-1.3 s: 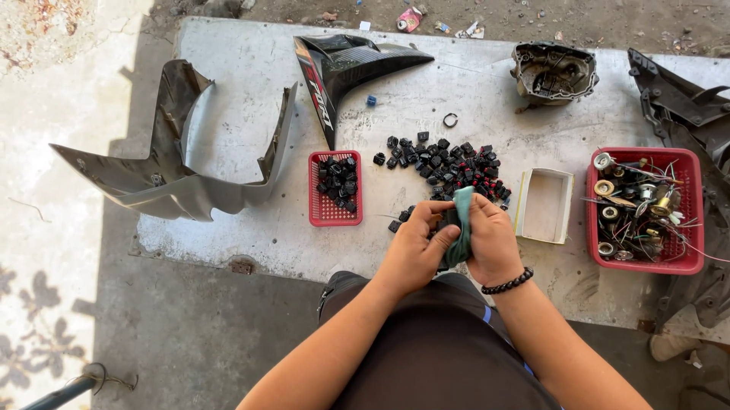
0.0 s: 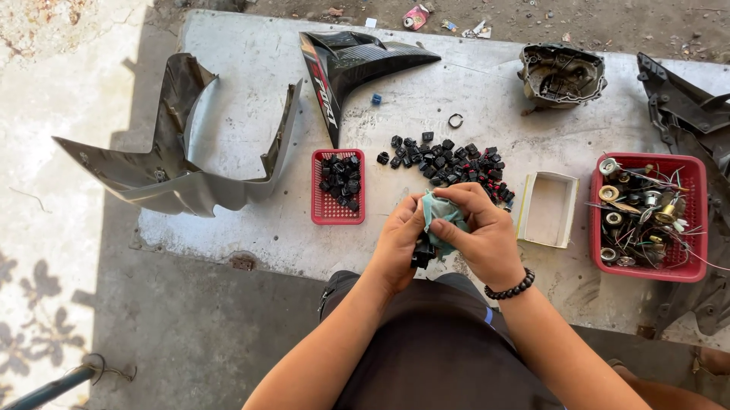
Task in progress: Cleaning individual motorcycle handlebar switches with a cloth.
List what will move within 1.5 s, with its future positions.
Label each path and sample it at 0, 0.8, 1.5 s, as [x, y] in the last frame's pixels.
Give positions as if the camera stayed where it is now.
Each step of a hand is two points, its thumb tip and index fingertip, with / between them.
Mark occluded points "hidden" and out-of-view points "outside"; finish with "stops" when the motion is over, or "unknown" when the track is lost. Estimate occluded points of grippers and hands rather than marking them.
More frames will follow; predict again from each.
teal cleaning cloth: [441, 219] [451, 233] [449, 227]
left hand: [419, 198]/[436, 197] [428, 213]/[428, 253] [425, 210]/[431, 244]
right hand: [430, 223]/[438, 194] [461, 196]/[447, 201] [468, 185]/[448, 199]

